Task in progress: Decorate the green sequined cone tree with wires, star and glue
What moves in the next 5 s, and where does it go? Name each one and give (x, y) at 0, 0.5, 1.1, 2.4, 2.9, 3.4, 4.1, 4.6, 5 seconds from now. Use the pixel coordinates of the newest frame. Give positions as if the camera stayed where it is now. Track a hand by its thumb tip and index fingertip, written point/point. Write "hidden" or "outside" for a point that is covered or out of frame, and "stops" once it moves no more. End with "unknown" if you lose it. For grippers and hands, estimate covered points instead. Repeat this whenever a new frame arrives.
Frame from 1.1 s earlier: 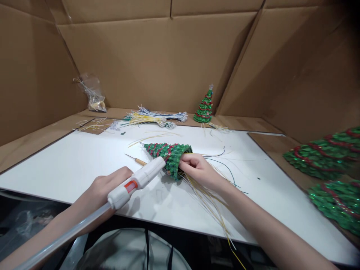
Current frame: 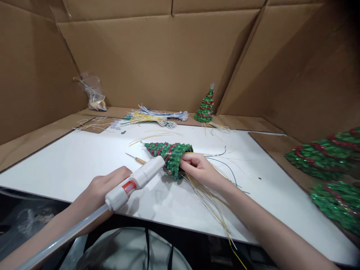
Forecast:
white hot glue gun: (134, 184) (134, 184) (133, 180) (90, 150) (88, 152) stops
left hand: (128, 185)/(131, 191) (128, 187)/(129, 192) (128, 182)/(131, 187) (100, 159)/(100, 160) unknown

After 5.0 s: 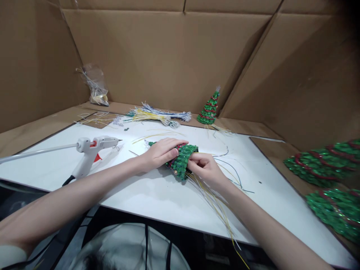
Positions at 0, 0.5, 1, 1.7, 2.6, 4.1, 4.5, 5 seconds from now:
left hand: (181, 151)/(190, 145) (182, 153)/(191, 146) (183, 154)/(191, 146) (182, 151)/(191, 146) (184, 152)/(191, 147) (173, 150)/(185, 145) (163, 161)/(173, 154) (163, 159)/(172, 148)
right hand: (183, 161)/(195, 171) (182, 162)/(193, 172) (182, 163)/(190, 173) (184, 163)/(197, 170) (187, 163)/(197, 171) (186, 160)/(192, 168) (192, 157)/(206, 168) (188, 159)/(197, 171)

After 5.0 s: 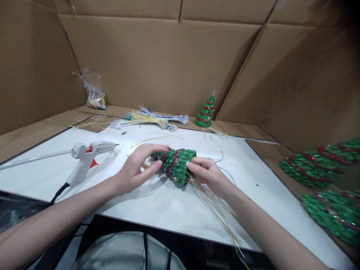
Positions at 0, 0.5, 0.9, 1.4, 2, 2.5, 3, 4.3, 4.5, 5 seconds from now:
left hand: (160, 164)/(170, 152) (169, 145)/(175, 137) (171, 145)/(177, 136) (160, 124)/(166, 122) (158, 131)/(170, 123) (162, 175)/(179, 161) (162, 181)/(179, 164) (163, 180)/(177, 163) (163, 182)/(179, 165) (162, 183)/(180, 172)
right hand: (186, 164)/(196, 175) (184, 164)/(192, 175) (185, 165)/(192, 175) (184, 165)/(194, 176) (184, 164)/(192, 175) (184, 165)/(188, 173) (185, 166)/(195, 174) (185, 164)/(193, 171) (186, 165)/(197, 172) (186, 165)/(198, 173)

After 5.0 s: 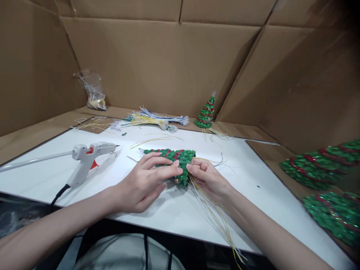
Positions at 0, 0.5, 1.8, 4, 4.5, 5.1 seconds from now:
yellow wire: hidden hidden hidden (109, 164) (124, 174) (117, 158)
left hand: (162, 184)/(181, 174) (161, 134)/(160, 137) (169, 132)/(169, 130) (164, 154)/(165, 154) (172, 165)/(172, 165) (167, 159)/(165, 159)
right hand: (186, 166)/(198, 174) (186, 165)/(194, 173) (197, 152)/(194, 166) unknown

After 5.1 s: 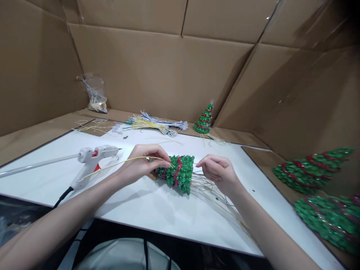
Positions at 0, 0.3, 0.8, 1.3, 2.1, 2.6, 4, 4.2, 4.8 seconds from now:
yellow wire: (123, 161) (123, 160) (120, 160) (121, 160) (123, 161) (123, 162) (122, 167) (121, 163) (115, 164)
left hand: (170, 163)/(169, 163) (170, 161)/(167, 161) (166, 157)/(165, 158) (165, 156)/(163, 157) (166, 160)/(164, 161) (166, 161)/(163, 162) (166, 162)/(163, 163) (164, 156)/(161, 157) (160, 154)/(157, 155)
right hand: (205, 160)/(199, 167) (206, 154)/(200, 163) (191, 159)/(203, 179) (187, 160)/(203, 175) (193, 183)/(212, 183) (193, 193)/(214, 188) (195, 184)/(198, 188) (195, 165)/(205, 178) (189, 168)/(202, 178)

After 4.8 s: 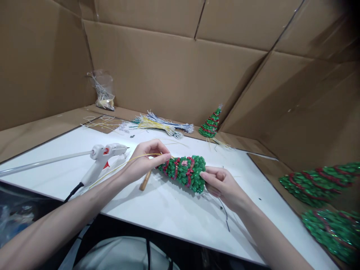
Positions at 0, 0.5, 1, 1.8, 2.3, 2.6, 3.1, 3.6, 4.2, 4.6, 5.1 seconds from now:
yellow wire: (127, 163) (125, 168) (128, 174) (131, 174) (143, 188) (145, 203) (154, 225) (154, 218) (153, 220) (153, 220) (138, 203)
left hand: (171, 156)/(168, 157) (169, 163)/(167, 163) (168, 166)/(168, 167) (176, 167)/(174, 166) (186, 176)/(191, 178) (185, 177)/(192, 181) (189, 183)/(197, 189) (188, 180)/(190, 182) (189, 180)/(189, 187) (189, 180)/(190, 187) (174, 176)/(174, 181)
right hand: (200, 172)/(211, 183) (199, 177)/(211, 186) (201, 174)/(211, 184) (196, 188)/(214, 192) (197, 188)/(199, 191) (197, 188)/(203, 193) (197, 189)/(204, 193) (197, 189)/(205, 193) (197, 191)/(209, 193) (197, 190)/(206, 193) (196, 179)/(190, 181)

